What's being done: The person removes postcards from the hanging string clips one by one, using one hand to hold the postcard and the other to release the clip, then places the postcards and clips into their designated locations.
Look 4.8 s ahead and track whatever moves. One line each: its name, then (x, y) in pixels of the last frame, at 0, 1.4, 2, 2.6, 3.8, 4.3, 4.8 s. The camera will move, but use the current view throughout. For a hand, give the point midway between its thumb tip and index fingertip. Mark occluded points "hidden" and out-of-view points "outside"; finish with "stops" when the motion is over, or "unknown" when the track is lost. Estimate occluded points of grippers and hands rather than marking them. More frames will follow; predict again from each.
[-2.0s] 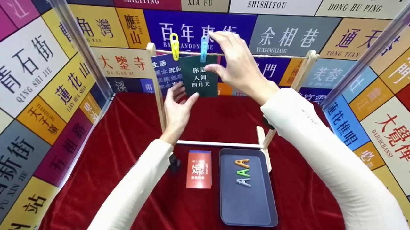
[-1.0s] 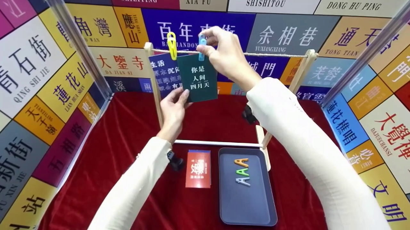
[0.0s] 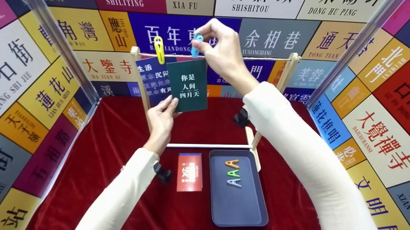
dark green postcard: (188, 85) (192, 108) (192, 118) (193, 129) (193, 150) (192, 158) (190, 166)
light blue clothespin: (196, 47) (227, 81) (232, 99) (235, 115) (239, 144) (240, 160) (239, 172)
left hand: (179, 94) (182, 117) (183, 127) (185, 138) (185, 156) (185, 165) (184, 171)
right hand: (198, 36) (237, 72) (242, 93) (244, 110) (247, 140) (248, 155) (247, 168)

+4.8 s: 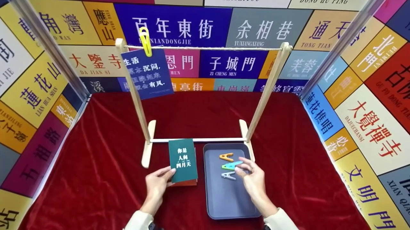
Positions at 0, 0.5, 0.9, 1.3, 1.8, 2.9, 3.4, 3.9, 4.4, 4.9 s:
light blue clothespin: (233, 165) (230, 175) (230, 183) (229, 185) stops
left hand: (178, 165) (178, 169) (179, 170) (178, 169) (178, 169) (173, 167) (167, 156) (161, 144) (159, 133) (157, 126)
right hand: (241, 160) (239, 171) (239, 177) (238, 179) (238, 179) (240, 175) (234, 172) (223, 162) (212, 150) (206, 142)

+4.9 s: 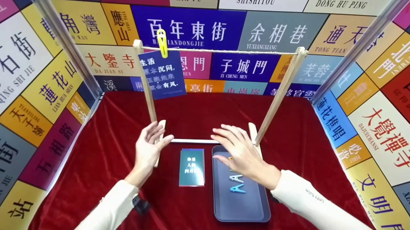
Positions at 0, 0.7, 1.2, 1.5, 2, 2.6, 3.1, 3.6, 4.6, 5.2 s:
dark blue postcard: (162, 75) (162, 75) (162, 75) (162, 75) (162, 75) (163, 77) (163, 77) (162, 77) (162, 80) (167, 87)
yellow clothespin: (162, 43) (162, 43) (162, 43) (162, 43) (162, 43) (162, 42) (162, 42) (162, 43) (170, 36) (183, 38)
left hand: (169, 126) (164, 108) (160, 99) (158, 95) (156, 92) (160, 93) (160, 93) (160, 94) (160, 98) (164, 104)
right hand: (217, 144) (200, 108) (189, 87) (180, 71) (169, 45) (165, 34) (163, 33) (164, 35) (174, 27) (189, 31)

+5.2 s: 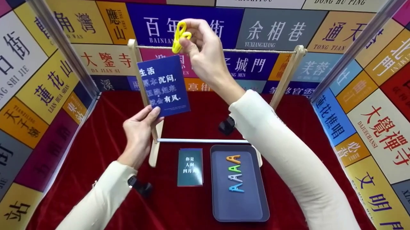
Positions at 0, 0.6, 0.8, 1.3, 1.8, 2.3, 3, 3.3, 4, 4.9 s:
dark blue postcard: (164, 86) (168, 95) (170, 99) (174, 109) (177, 118) (182, 127) (187, 141) (188, 147) (187, 157) (189, 163)
yellow clothespin: (179, 37) (196, 55) (199, 60) (206, 81) (217, 96) (221, 115) (230, 137) (231, 148) (236, 169) (237, 190)
left hand: (161, 104) (162, 112) (163, 115) (166, 125) (169, 133) (173, 141) (179, 152) (180, 157) (181, 165) (183, 170)
right hand: (185, 29) (204, 43) (208, 49) (217, 71) (228, 87) (234, 109) (241, 135) (242, 145) (245, 165) (245, 186)

